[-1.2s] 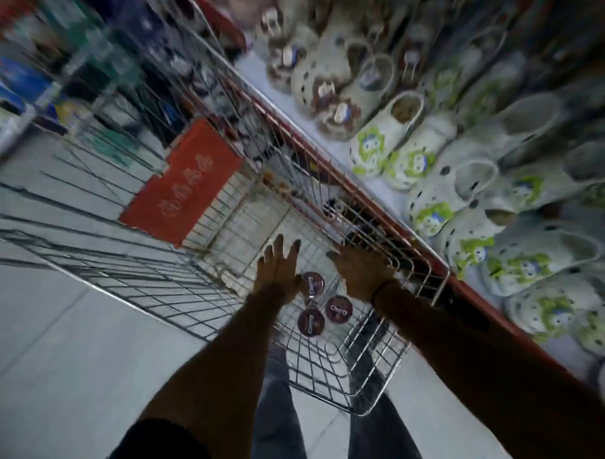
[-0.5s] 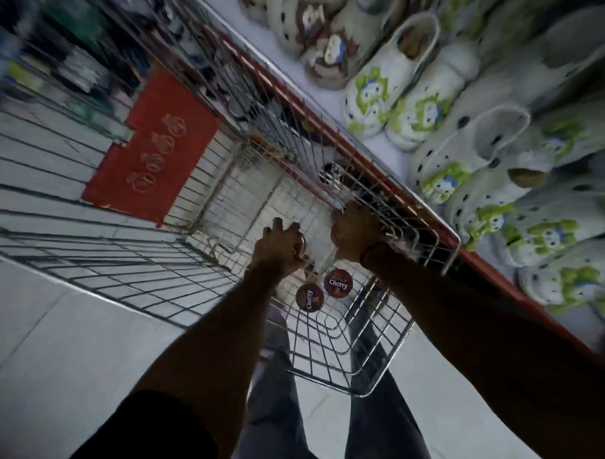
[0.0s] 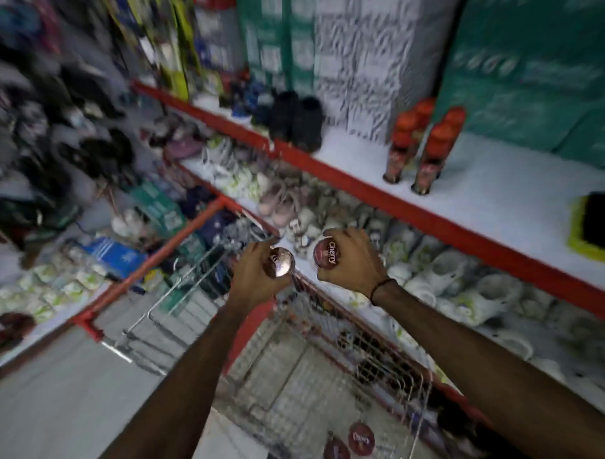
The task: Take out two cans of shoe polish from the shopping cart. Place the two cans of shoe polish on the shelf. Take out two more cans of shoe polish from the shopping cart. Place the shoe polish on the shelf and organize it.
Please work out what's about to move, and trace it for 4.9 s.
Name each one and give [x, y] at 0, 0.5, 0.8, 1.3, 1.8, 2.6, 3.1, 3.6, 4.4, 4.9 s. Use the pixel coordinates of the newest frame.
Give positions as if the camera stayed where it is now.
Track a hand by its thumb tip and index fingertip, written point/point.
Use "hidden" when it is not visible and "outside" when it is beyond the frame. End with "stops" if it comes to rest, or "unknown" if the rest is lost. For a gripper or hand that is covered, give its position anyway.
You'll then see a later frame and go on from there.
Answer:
round dark red Cherry shoe polish tin: [279, 262] [469, 198] [503, 210] [509, 188] [499, 182] stops
round dark red Cherry shoe polish tin: [327, 253] [512, 202] [526, 221] [529, 200] [529, 193] stops
round dark red Cherry shoe polish tin: [336, 450] [336, 450] [336, 450] [336, 450] [336, 450] [336, 450] [336, 433] [288, 305] [500, 212] [509, 200]
round dark red Cherry shoe polish tin: [361, 438] [361, 438] [361, 438] [361, 438] [361, 438] [361, 438] [350, 421] [338, 297] [545, 228] [539, 217]
left hand: [290, 282]/[278, 247] [477, 224]/[477, 191] [514, 218]/[497, 212] [518, 191]/[518, 193] [504, 173]/[507, 161] [347, 449]/[333, 426] [342, 445]/[326, 403] [301, 320]/[289, 292] [496, 225]/[486, 214] [501, 204]/[514, 190]
right hand: [316, 276]/[327, 239] [504, 222]/[534, 206] [540, 215]/[550, 227] [542, 195]/[538, 199] [543, 172]/[540, 173] [352, 422]/[345, 401] [352, 426]/[351, 395] [327, 316]/[340, 284] [536, 238]/[563, 231] [539, 220]/[550, 211]

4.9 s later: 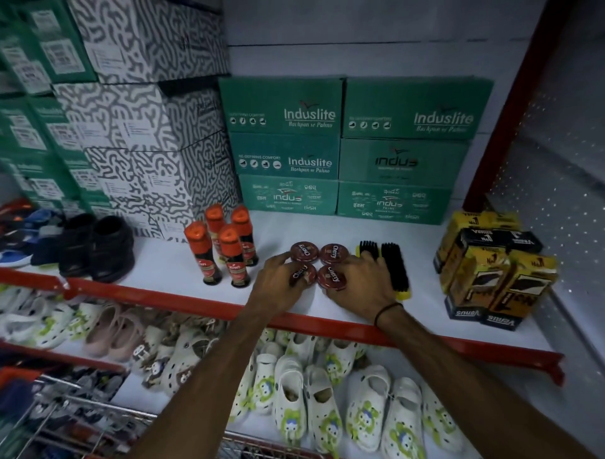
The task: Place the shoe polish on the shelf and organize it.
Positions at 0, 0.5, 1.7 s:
yellow shoe brush with black bristles: [369, 256] [369, 256] [369, 268]
left hand: [300, 278]/[306, 262] [297, 266]/[308, 249] [366, 277]/[367, 272]
right hand: [328, 283]/[336, 270] [334, 267]/[326, 257] [397, 272]/[386, 266]

